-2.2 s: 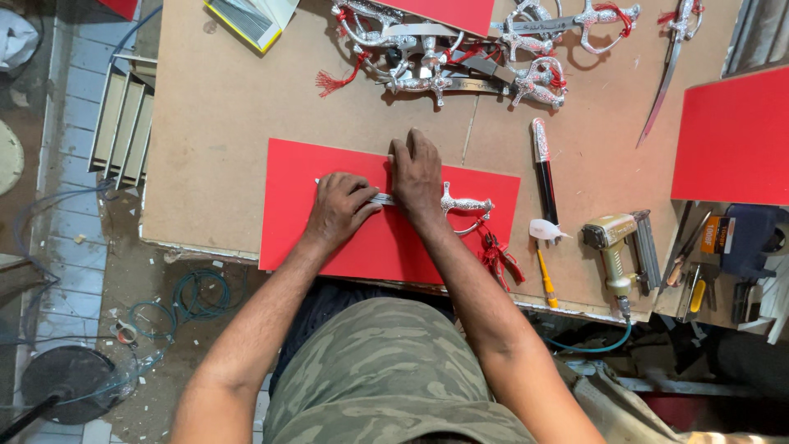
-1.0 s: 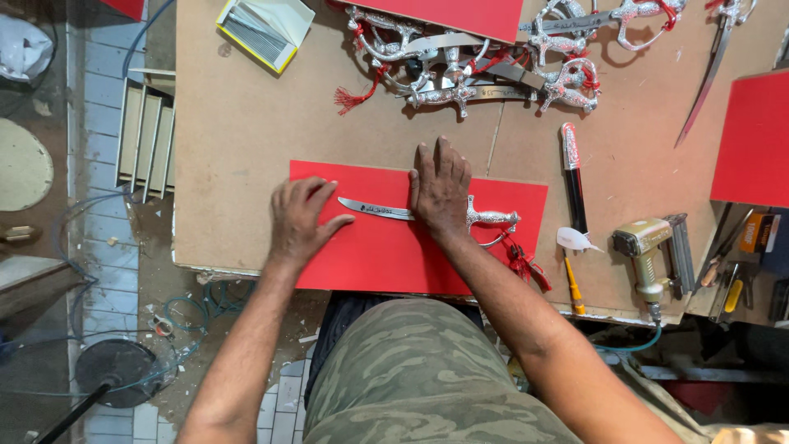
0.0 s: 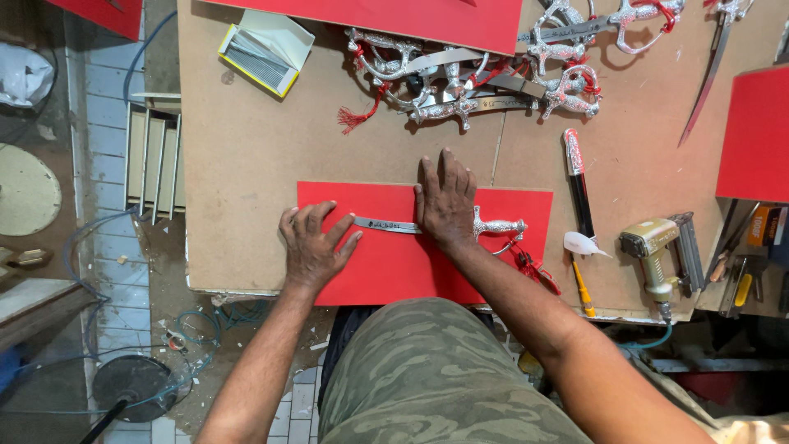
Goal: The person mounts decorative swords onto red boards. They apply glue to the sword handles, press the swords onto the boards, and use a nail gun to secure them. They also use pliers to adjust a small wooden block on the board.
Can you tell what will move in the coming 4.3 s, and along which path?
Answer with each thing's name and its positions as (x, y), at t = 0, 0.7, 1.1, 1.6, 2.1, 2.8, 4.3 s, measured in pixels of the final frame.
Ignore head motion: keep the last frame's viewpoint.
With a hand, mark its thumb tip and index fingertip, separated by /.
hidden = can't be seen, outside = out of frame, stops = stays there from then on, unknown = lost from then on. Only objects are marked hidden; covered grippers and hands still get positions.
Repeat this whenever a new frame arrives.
left hand: (357, 236)/(349, 217) (357, 226)/(349, 210) stops

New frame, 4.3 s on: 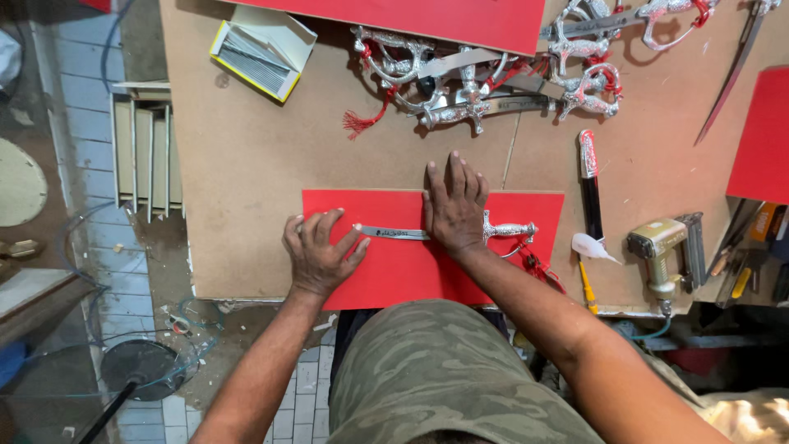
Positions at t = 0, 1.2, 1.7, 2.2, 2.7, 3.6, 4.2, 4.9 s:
red board with a silver sword: (430, 249) (430, 249) (427, 247) (427, 221) (442, 226) (445, 222) (464, 228) (475, 186)
red board with sword and black scabbard: (394, 20) (394, 20) (394, 20) (394, 20) (394, 20) outside (268, 288) (262, 394)
red-handled pliers: (542, 273) (538, 273) (566, 292) stops
left hand: (365, 242)/(355, 230) (378, 261)/(363, 235) (349, 272)/(320, 251) (359, 264)/(328, 241) (365, 221)/(336, 195) outside (244, 359)/(245, 327) outside/(252, 427)
right hand: (422, 189)/(429, 153) (524, 289)/(557, 271) (558, 305)/(587, 297) (533, 284)/(567, 266) (535, 304)/(565, 289) (600, 312)/(619, 303) (535, 309)/(547, 293) (472, 280)/(492, 259)

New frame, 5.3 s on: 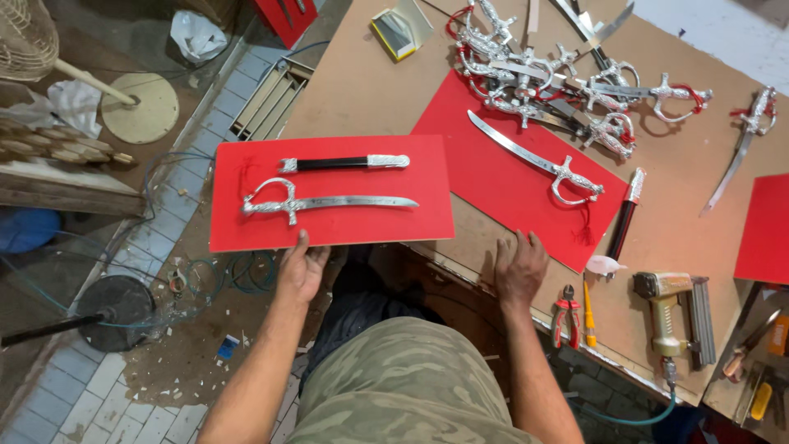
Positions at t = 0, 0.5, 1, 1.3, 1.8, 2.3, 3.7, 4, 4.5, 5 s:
red board with sword and black scabbard: (330, 192) (298, 121) (280, 96) stops
left hand: (303, 224)/(308, 213) (339, 193)/(331, 183) (331, 175)/(326, 162) (329, 175)/(324, 164) (331, 177)/(325, 166) (321, 178)/(324, 164) (311, 173)/(314, 164) (312, 175)/(314, 169) (316, 177)/(318, 169) (323, 176)/(320, 168)
right hand: (499, 237)/(518, 227) (470, 274)/(484, 266) (443, 254)/(456, 248) (441, 249)/(454, 242) (438, 246)/(450, 240) (442, 252)/(452, 246) (437, 250)/(447, 244) stops

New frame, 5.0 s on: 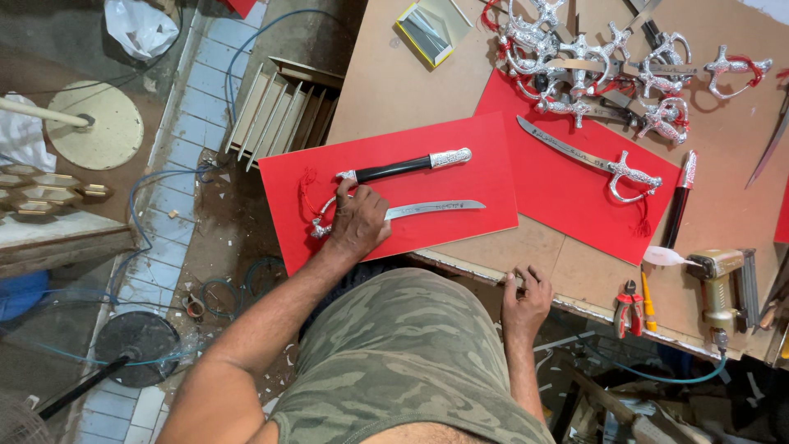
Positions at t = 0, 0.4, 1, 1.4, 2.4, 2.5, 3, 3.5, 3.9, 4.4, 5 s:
red board with sword and black scabbard: (390, 190) (390, 190) (388, 193) (399, 201) (477, 173) (477, 167) (471, 151) (470, 148) (470, 151) stops
gold pneumatic nail gun: (721, 286) (721, 286) (721, 286) (721, 286) (642, 321) (576, 310) (402, 241) stops
left hand: (384, 219)/(382, 213) (386, 221)/(385, 212) (386, 267)/(382, 217) (376, 265)/(390, 230) (374, 236)/(393, 170) (373, 229)/(391, 163) (363, 213)/(379, 148) (363, 210)/(377, 146) (365, 213)/(377, 150) (368, 218)/(378, 157) (371, 217)/(380, 157)
right hand: (511, 275)/(519, 268) (511, 275)/(519, 268) (522, 282)/(531, 275) (670, 321)/(699, 319) (645, 332)/(665, 326) (578, 313)/(588, 307) (406, 225)/(400, 226) stops

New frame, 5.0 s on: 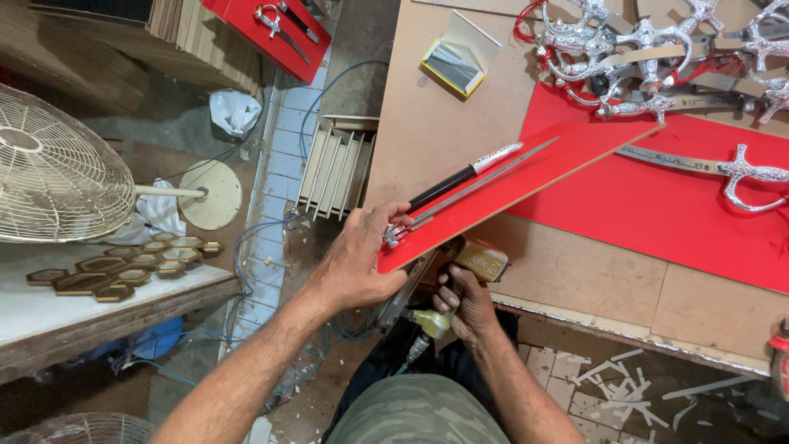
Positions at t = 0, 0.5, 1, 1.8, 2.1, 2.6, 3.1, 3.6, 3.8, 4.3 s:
red board with sword and black scabbard: (505, 189) (471, 235) (447, 239) (448, 238) (450, 236) (451, 240) (449, 240) (450, 241) (453, 238) (460, 233)
gold pneumatic nail gun: (454, 279) (555, 323) outside (714, 428) (721, 427) (757, 423) (777, 412) outside outside outside
left hand: (400, 270)/(403, 204) (429, 319)/(433, 252) (445, 277)/(443, 263) (447, 270)/(441, 263) (449, 272)/(442, 266) (450, 271)/(444, 264) (453, 270)/(445, 259) (453, 271)/(443, 258) (447, 274)/(446, 258) (445, 268)/(450, 252)
right hand: (455, 268)/(451, 269) (580, 314)/(573, 303) outside (732, 424)/(741, 416) (733, 419)/(748, 412) (764, 410)/(782, 405) (785, 400)/outside outside outside (783, 395)/outside

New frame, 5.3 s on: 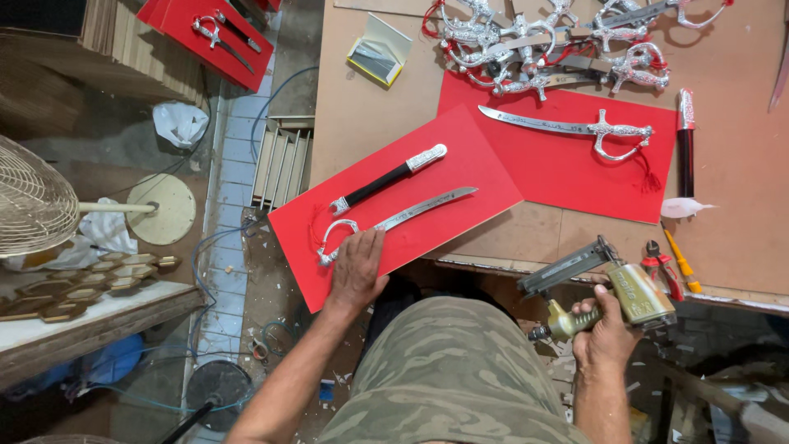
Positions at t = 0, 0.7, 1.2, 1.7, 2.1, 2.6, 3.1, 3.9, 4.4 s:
red board with sword and black scabbard: (394, 207) (415, 145) (414, 141) (413, 144) (390, 198) (388, 207) (397, 209) stops
gold pneumatic nail gun: (602, 290) (400, 234) (391, 228) (392, 230) (474, 269) (682, 350) outside (783, 279) (775, 269)
left hand: (386, 275)/(381, 227) (329, 217)/(330, 159) (324, 212)/(326, 153) (326, 216)/(327, 155) (369, 271)/(368, 208) (388, 237)/(382, 225) (394, 234)/(388, 228) stops
right hand: (598, 289)/(616, 278) (394, 229)/(393, 226) (389, 221)/(389, 218) (391, 223)/(390, 220) (485, 263)/(482, 257) (698, 352)/(694, 347) outside (768, 289)/outside (745, 269)/(770, 234)

